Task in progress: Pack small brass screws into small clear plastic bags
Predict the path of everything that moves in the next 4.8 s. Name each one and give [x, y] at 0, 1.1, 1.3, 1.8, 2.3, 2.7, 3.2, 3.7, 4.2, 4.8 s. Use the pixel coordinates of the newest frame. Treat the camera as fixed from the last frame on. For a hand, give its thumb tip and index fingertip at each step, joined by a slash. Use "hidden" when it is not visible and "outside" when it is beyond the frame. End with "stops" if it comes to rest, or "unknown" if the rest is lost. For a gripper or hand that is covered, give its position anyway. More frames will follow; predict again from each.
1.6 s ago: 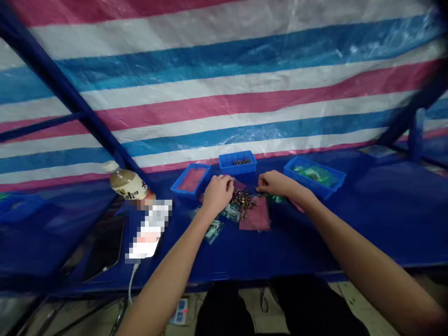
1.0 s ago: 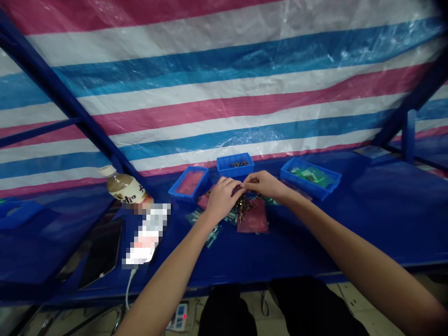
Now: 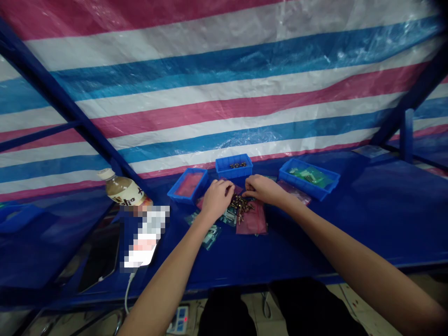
left hand: [234, 187]/[235, 189] [238, 188]/[237, 184] [237, 189]/[237, 185] [220, 176]/[219, 170] [223, 179]/[224, 176] [225, 182]/[227, 181] [240, 188]/[242, 185] [239, 190]/[240, 189] [235, 190]/[239, 183] [232, 185]/[230, 176]
right hand: [244, 195]/[249, 192] [241, 187]/[238, 190] [242, 186]/[240, 190] [240, 198]/[239, 201] [250, 182]/[251, 183] [256, 187]/[252, 189] [240, 186]/[237, 181] [243, 187]/[243, 190] [247, 191]/[246, 195] [252, 170]/[256, 175]

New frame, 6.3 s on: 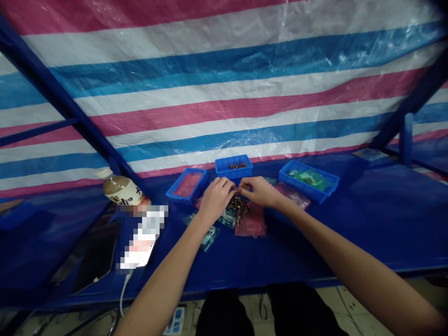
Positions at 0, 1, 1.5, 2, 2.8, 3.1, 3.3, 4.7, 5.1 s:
pink translucent plastic bag: [250, 221] [250, 221] [250, 221] [250, 221] [252, 197] [252, 185] [251, 187] [234, 178] [233, 175]
left hand: [235, 191]/[235, 188] [217, 181]/[219, 177] [226, 187]/[224, 190] [230, 188]/[230, 190] [237, 183]/[241, 190] [245, 196]/[244, 181] [245, 191]/[242, 185] [236, 182]/[235, 181] [236, 184]/[233, 184]
right hand: [241, 190]/[240, 193] [253, 174]/[251, 176] [250, 203]/[250, 199] [261, 240]/[250, 215] [251, 182]/[247, 184] [255, 166]/[254, 167] [253, 168]/[251, 169] [242, 184]/[242, 186] [241, 189]/[241, 187]

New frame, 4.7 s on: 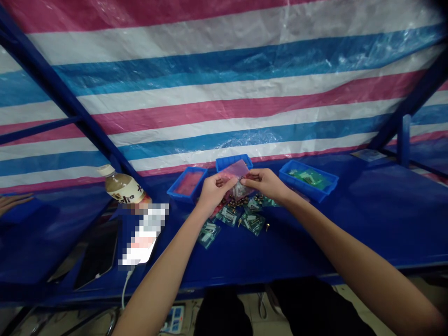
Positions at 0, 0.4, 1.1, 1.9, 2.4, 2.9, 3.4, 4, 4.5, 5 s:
pink translucent plastic bag: [234, 176] [234, 174] [224, 176] [192, 179] [192, 175] [194, 176] [196, 176] [189, 182] stops
left hand: [237, 180]/[235, 179] [237, 182]/[234, 182] [223, 178]/[219, 174] [188, 174]/[192, 173] [196, 179]/[191, 175] unknown
right hand: [242, 183]/[242, 184] [242, 188]/[242, 185] [245, 180]/[240, 175] [244, 182]/[243, 188] [243, 184]/[243, 190] [243, 188]/[243, 193] [246, 185]/[241, 181] [246, 201]/[248, 200] [247, 197]/[244, 199] [250, 189]/[245, 190]

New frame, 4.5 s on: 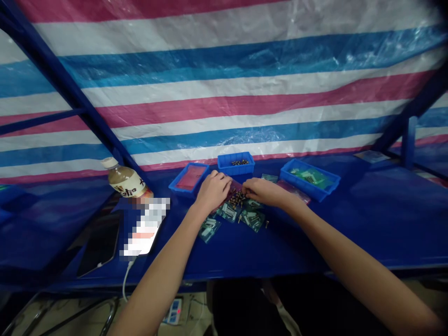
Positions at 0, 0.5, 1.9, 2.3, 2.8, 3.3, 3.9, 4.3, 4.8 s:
left hand: [231, 183]/[232, 182] [235, 184]/[236, 182] [239, 187]/[243, 182] [230, 179]/[231, 172] [229, 181]/[230, 178] [235, 183]/[236, 181] [241, 186]/[241, 183] [240, 186]/[243, 183] [235, 183]/[235, 177]
right hand: [248, 194]/[246, 196] [252, 186]/[246, 187] [246, 186]/[247, 190] [245, 177]/[243, 180] [248, 191]/[250, 190] [252, 186]/[249, 185] [244, 181]/[241, 180] [246, 185]/[243, 188] [248, 194]/[246, 197]

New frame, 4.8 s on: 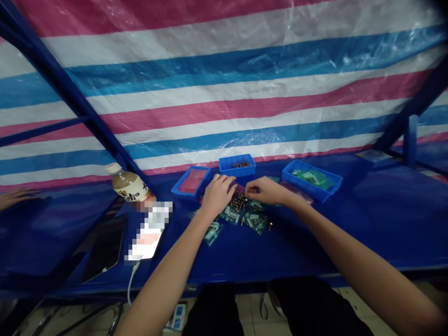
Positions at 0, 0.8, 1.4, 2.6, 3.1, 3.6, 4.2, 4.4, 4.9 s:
left hand: [236, 185]/[236, 179] [234, 184]/[232, 184] [241, 188]/[240, 185] [242, 187]/[242, 183] [230, 184]/[236, 180] [225, 179]/[225, 177] [231, 184]/[230, 184] stops
right hand: [250, 196]/[248, 199] [249, 193]/[248, 192] [246, 184]/[243, 180] [247, 186]/[243, 188] [248, 193]/[246, 196] [255, 175]/[254, 178] [258, 195]/[260, 193] [256, 192]/[256, 190] [258, 189]/[255, 190]

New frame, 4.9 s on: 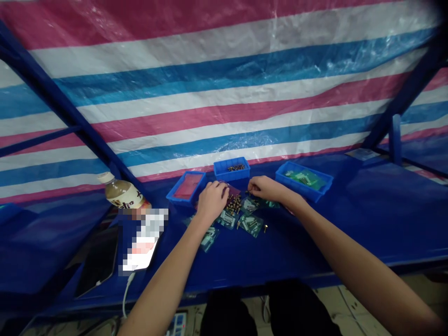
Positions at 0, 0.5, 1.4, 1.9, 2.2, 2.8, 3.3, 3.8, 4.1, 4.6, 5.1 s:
left hand: [229, 189]/[228, 189] [236, 189]/[237, 186] [234, 188]/[236, 183] [236, 189]/[238, 181] [237, 190]/[238, 187] [235, 193]/[238, 190] [222, 185]/[224, 176] [226, 188]/[228, 184] [230, 188]/[234, 186] [236, 189]/[236, 186] [235, 192]/[236, 189]
right hand: [253, 191]/[250, 192] [241, 189]/[238, 186] [240, 188]/[239, 190] [242, 188]/[238, 190] [242, 187]/[240, 190] [244, 193]/[242, 196] [239, 178]/[237, 175] [249, 192]/[246, 192] [244, 189]/[241, 187] [242, 189]/[234, 184] [240, 190]/[237, 192]

